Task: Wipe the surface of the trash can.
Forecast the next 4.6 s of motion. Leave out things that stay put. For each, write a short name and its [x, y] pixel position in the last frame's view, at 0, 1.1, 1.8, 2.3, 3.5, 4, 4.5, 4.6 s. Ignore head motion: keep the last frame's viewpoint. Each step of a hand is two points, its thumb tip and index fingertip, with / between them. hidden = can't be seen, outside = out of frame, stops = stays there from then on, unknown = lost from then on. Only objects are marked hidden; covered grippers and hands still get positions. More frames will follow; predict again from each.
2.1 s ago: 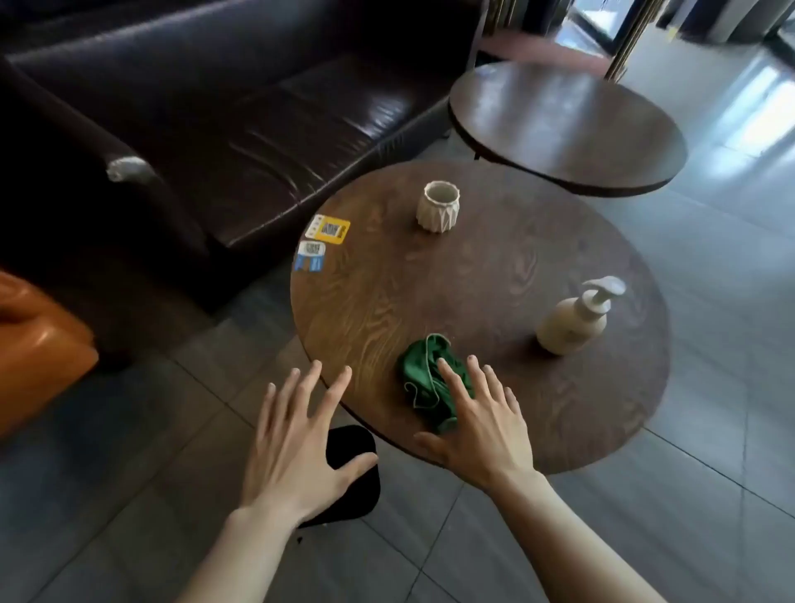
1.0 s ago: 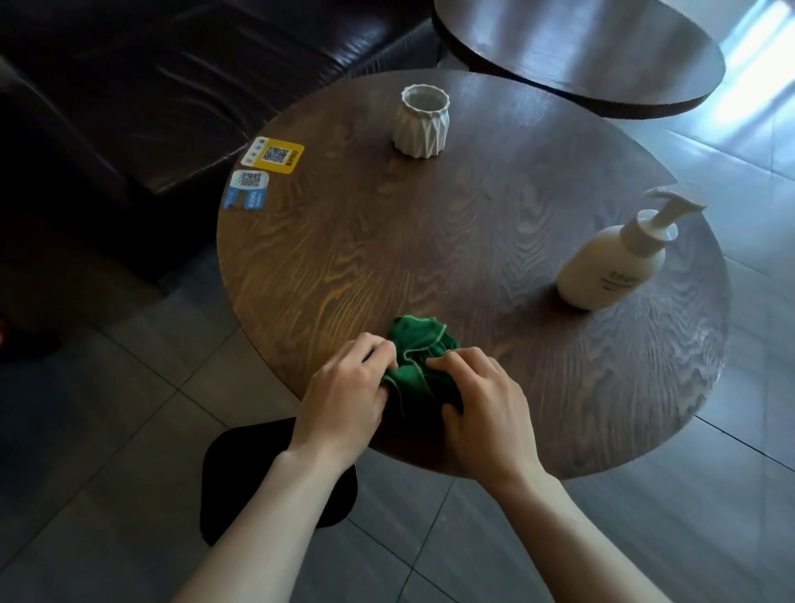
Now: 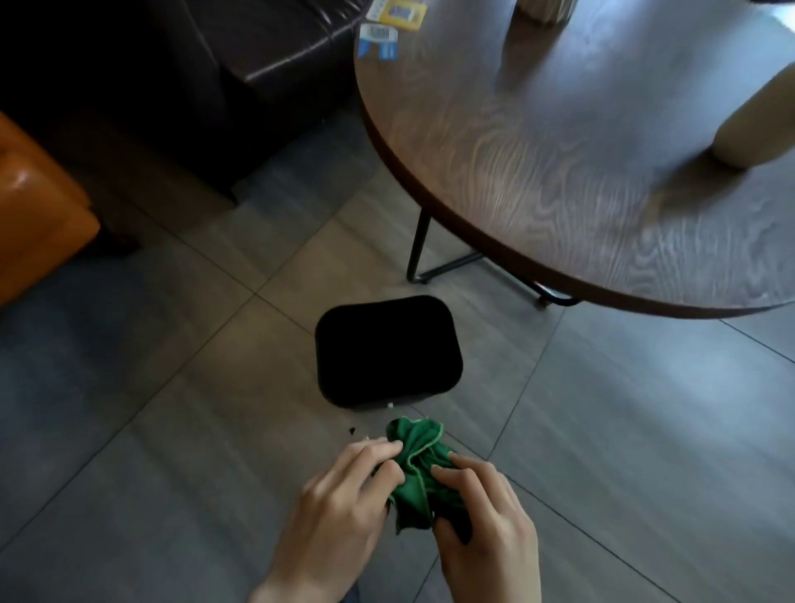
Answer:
green rag: [422, 475] [436, 450] [397, 349] [386, 363] [391, 372] [386, 336] [397, 319] [390, 328]
black trash can: [389, 352] [389, 352] [377, 343] [380, 339] stops
left hand: [366, 506]/[395, 495] [369, 428]/[385, 402] [352, 341]/[377, 304] [351, 340]/[377, 302] [357, 345]/[377, 303] [354, 341]/[375, 301] [351, 350]/[379, 310] [351, 349]/[381, 313]
right hand: [444, 539]/[428, 490] [436, 472]/[440, 458] [407, 359]/[405, 348] [389, 395]/[379, 376] [390, 386]/[391, 370] [371, 350]/[380, 333] [386, 332]/[388, 322] [383, 344]/[384, 335]

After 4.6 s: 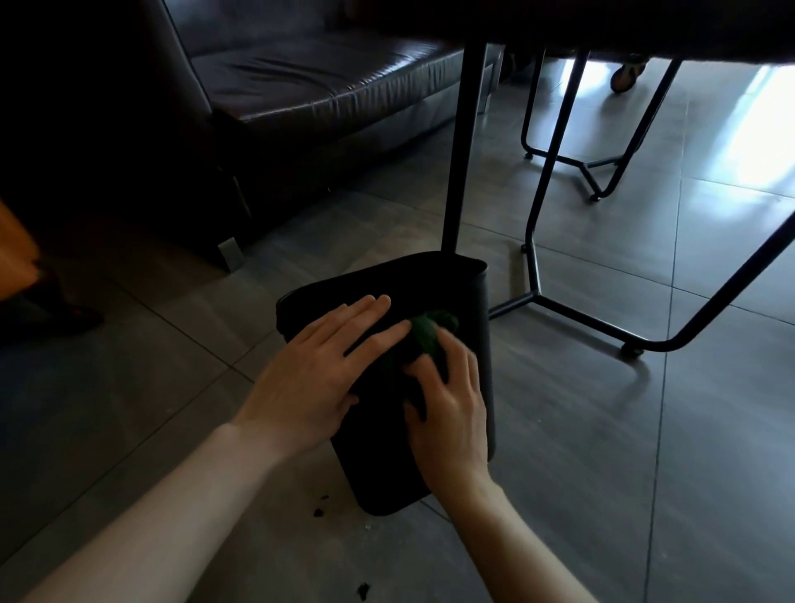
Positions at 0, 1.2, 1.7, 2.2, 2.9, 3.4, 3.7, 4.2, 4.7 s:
green rag: [419, 352] [586, 420] [571, 473] [591, 430] [602, 569] [523, 538] outside outside [420, 474]
black trash can: [393, 379] [431, 406] [422, 437] [428, 478] [426, 513] [363, 521] [353, 522] [389, 589] [372, 523]
left hand: [352, 400]/[401, 316] [424, 492]/[447, 411] [437, 529]/[460, 444] [364, 600]/[389, 502] outside/[495, 584] outside/[350, 572] outside/[343, 562] [262, 566]/[369, 518] [331, 424]/[359, 349]
right hand: [407, 386]/[409, 368] [599, 427]/[548, 339] [575, 484]/[527, 391] [584, 434]/[531, 330] [582, 566]/[547, 418] [519, 578]/[451, 512] [485, 595]/[418, 541] [493, 538]/[463, 505] [422, 446]/[417, 402]

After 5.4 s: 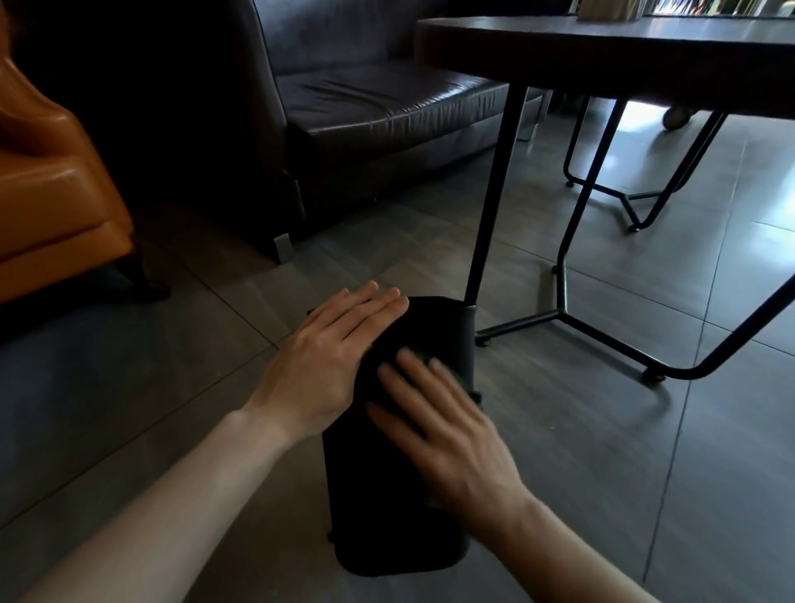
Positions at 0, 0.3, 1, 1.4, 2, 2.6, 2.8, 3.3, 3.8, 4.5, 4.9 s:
green rag: [435, 416] [431, 461] [461, 388] [432, 420] [532, 449] [501, 413] [498, 431] [504, 449] [528, 461] [531, 490] [531, 471]
black trash can: [396, 435] [400, 434] [409, 441] [407, 443] [395, 447] [373, 439] [376, 440] [402, 403] [426, 402] [430, 415] [439, 439]
left hand: [361, 340]/[398, 297] [364, 347]/[398, 304] [381, 352]/[415, 312] [389, 357]/[414, 317] [374, 379]/[397, 342] [299, 413]/[340, 396] [343, 444]/[372, 401] [335, 453]/[390, 420] [335, 445]/[384, 418] [355, 441]/[402, 415] [400, 402]/[417, 349]
right hand: [395, 430]/[379, 397] [391, 493]/[362, 468] [421, 404]/[418, 362] [419, 413]/[422, 390] [551, 396]/[564, 335] [487, 367]/[468, 347] [488, 380]/[471, 361] [491, 439]/[477, 402] [523, 441]/[487, 402] [529, 465]/[490, 409] [513, 391]/[502, 338]

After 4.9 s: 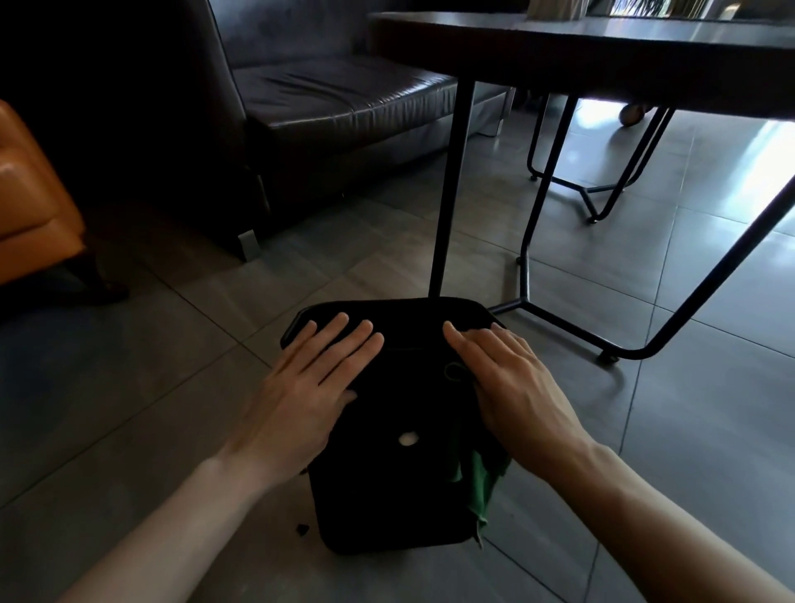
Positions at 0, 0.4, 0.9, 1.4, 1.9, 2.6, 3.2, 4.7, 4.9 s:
green rag: [482, 448] [427, 388] [428, 390] [434, 361] [433, 379] [443, 475] [517, 479] [499, 487] [490, 470]
black trash can: [395, 423] [387, 416] [390, 409] [390, 409] [389, 408] [395, 413] [398, 418] [385, 416] [374, 417]
left hand: [357, 390]/[372, 337] [368, 382]/[369, 311] [361, 379]/[371, 303] [367, 377]/[369, 302] [366, 379]/[370, 302] [366, 394]/[375, 313] [367, 405]/[376, 323] [381, 508]/[384, 427] [339, 508]/[353, 422]
right hand: [466, 374]/[454, 324] [399, 318]/[409, 296] [393, 439]/[383, 383] [410, 399]/[399, 350] [409, 415]/[401, 368] [429, 512]/[402, 474] [549, 470]/[528, 418] [486, 465]/[473, 410] [492, 471]/[463, 431]

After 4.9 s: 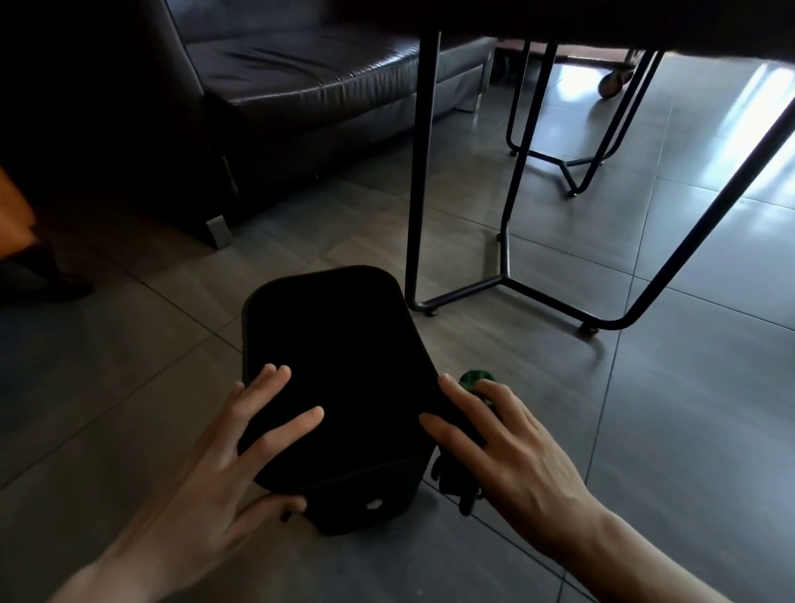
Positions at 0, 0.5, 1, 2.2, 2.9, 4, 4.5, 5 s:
green rag: [465, 445] [450, 442] [453, 458] [372, 438] [388, 479] [388, 338] [383, 371] [389, 404]
black trash can: [343, 398] [331, 396] [330, 439] [343, 424] [339, 430] [354, 427] [343, 423] [346, 427]
left hand: [306, 493]/[319, 404] [295, 489]/[303, 399] [278, 399]/[292, 329] [302, 285]/[323, 273] [295, 294]/[316, 281] [318, 286]/[338, 276] [288, 289]/[307, 280] [304, 292]/[322, 282]
right hand: [468, 445]/[436, 407] [426, 453]/[391, 418] [426, 383]/[398, 372] [350, 464]/[350, 412] [367, 522]/[335, 489] [374, 348]/[379, 288] [380, 381]/[384, 321] [393, 417]/[383, 363]

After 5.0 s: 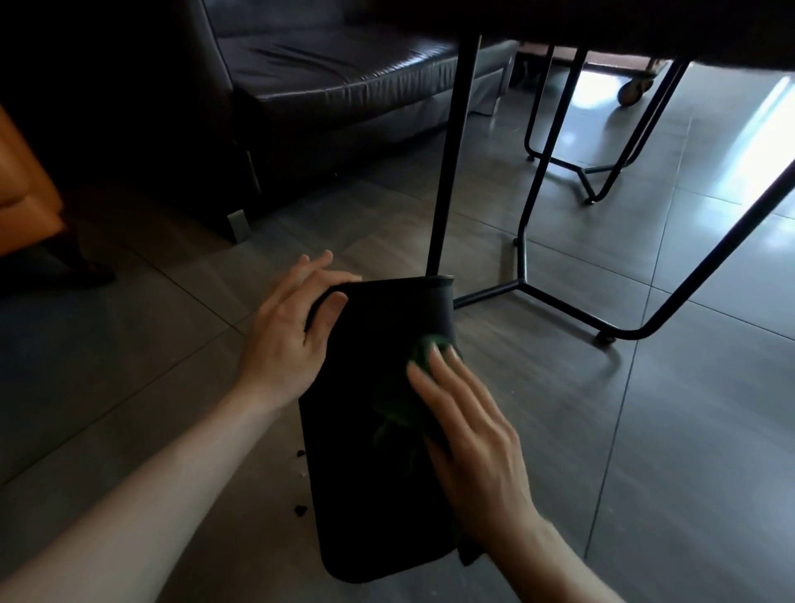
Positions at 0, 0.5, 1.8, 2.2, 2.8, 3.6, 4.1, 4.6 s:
green rag: [420, 404] [432, 454] [515, 395] [493, 429] [504, 452] [580, 440] [548, 440] [561, 453]
black trash can: [378, 425] [384, 430] [379, 441] [352, 430] [461, 392] [449, 382] stops
left hand: [342, 290]/[357, 281] [352, 295]/[369, 285] [342, 330]/[370, 323] [370, 371]/[377, 330] [414, 415]/[391, 390] [412, 421]/[352, 304] [388, 409]/[355, 301] [387, 401]/[349, 298]
right hand: [422, 418]/[416, 363] [437, 475]/[425, 437] [491, 337]/[455, 310] [450, 368]/[434, 350] [465, 389]/[452, 373] [561, 408]/[554, 326] [575, 457]/[553, 362] [588, 433]/[560, 339]

